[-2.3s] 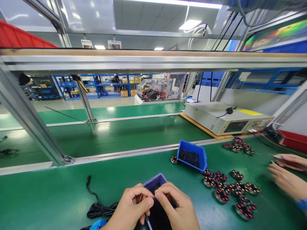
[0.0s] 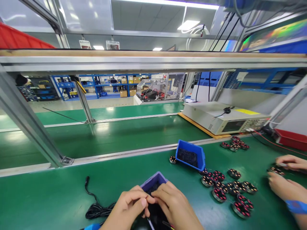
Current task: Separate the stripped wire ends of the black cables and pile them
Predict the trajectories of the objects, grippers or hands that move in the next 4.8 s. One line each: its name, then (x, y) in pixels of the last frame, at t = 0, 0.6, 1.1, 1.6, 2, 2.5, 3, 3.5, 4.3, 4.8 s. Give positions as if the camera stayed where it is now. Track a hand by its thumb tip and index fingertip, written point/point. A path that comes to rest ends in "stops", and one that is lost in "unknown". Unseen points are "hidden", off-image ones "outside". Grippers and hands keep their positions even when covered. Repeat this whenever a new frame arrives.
left hand: (148, 197)/(154, 201) (151, 196)/(146, 201) (151, 196)/(146, 201) (150, 196)/(146, 201) (149, 194)/(145, 201) (151, 198)/(147, 203) (152, 203)/(147, 205) (153, 203)/(149, 206) (153, 202)/(148, 206) (154, 205)/(149, 208)
right hand: (157, 193)/(151, 199) (161, 190)/(154, 189) (163, 191)/(160, 199) (164, 191)/(161, 201) (164, 194)/(161, 205) (160, 190)/(161, 198) (159, 193)/(163, 200) (158, 192)/(164, 201) (157, 195)/(164, 206) (157, 197)/(164, 208)

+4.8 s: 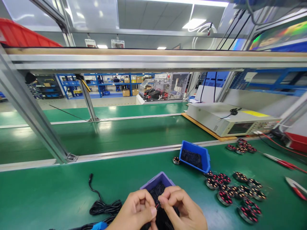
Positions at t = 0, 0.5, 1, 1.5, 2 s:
right hand: (162, 197)/(169, 209) (165, 192)/(173, 204) (164, 192)/(173, 204) stops

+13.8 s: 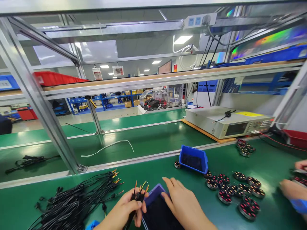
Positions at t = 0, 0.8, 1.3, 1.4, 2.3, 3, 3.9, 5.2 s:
purple bin of small black parts: (159, 210) (152, 205) stops
left hand: (142, 198)/(147, 193) (145, 189)/(145, 192) (148, 191)/(145, 199) (147, 190)/(145, 200) (150, 194)/(146, 204) (149, 194)/(145, 204) (149, 197)/(144, 204) (147, 198)/(142, 202)
right hand: (166, 190)/(161, 182) (153, 218)/(155, 215) (151, 198)/(148, 204) (152, 195)/(146, 200) (155, 196)/(152, 196) unknown

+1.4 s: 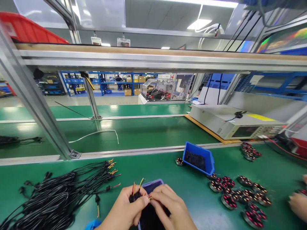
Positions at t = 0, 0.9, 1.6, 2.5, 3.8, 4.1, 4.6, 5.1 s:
bunch of black cables with red and yellow wire ends: (136, 198) (137, 200) (136, 201) (137, 202) (137, 204) (138, 205) (142, 215) (134, 198)
purple bin of small black parts: (152, 206) (152, 206) (152, 206) (152, 206) (152, 206) (156, 208) (155, 195) (156, 196)
left hand: (150, 193)/(145, 200) (153, 198)/(146, 206) (152, 197)/(145, 206) (152, 200)/(144, 206) (151, 205)/(143, 204) (151, 204)/(143, 206) (156, 223)/(149, 218) (146, 192)/(144, 201)
right hand: (154, 196)/(147, 202) (159, 200)/(155, 199) unknown

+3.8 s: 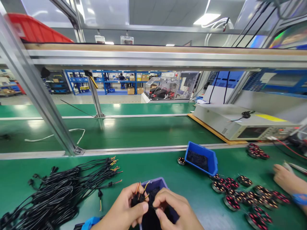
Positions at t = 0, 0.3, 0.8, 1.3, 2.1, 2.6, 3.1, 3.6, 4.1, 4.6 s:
bunch of black cables with red and yellow wire ends: (139, 199) (139, 200) (143, 210) (136, 194) stops
purple bin of small black parts: (154, 204) (157, 205) (156, 191) stops
left hand: (152, 201)/(144, 200) (152, 200)/(144, 202) (157, 218)/(150, 214) (147, 189)/(145, 197) (151, 190)/(144, 197) (150, 191)/(143, 199) stops
right hand: (161, 207)/(157, 207) (169, 185)/(163, 174) (156, 188)/(154, 188) (153, 189)/(152, 194) (154, 190)/(148, 195) (157, 189)/(151, 184) (158, 192)/(148, 185) (156, 193)/(145, 187) (159, 190)/(148, 182) (159, 191)/(147, 183)

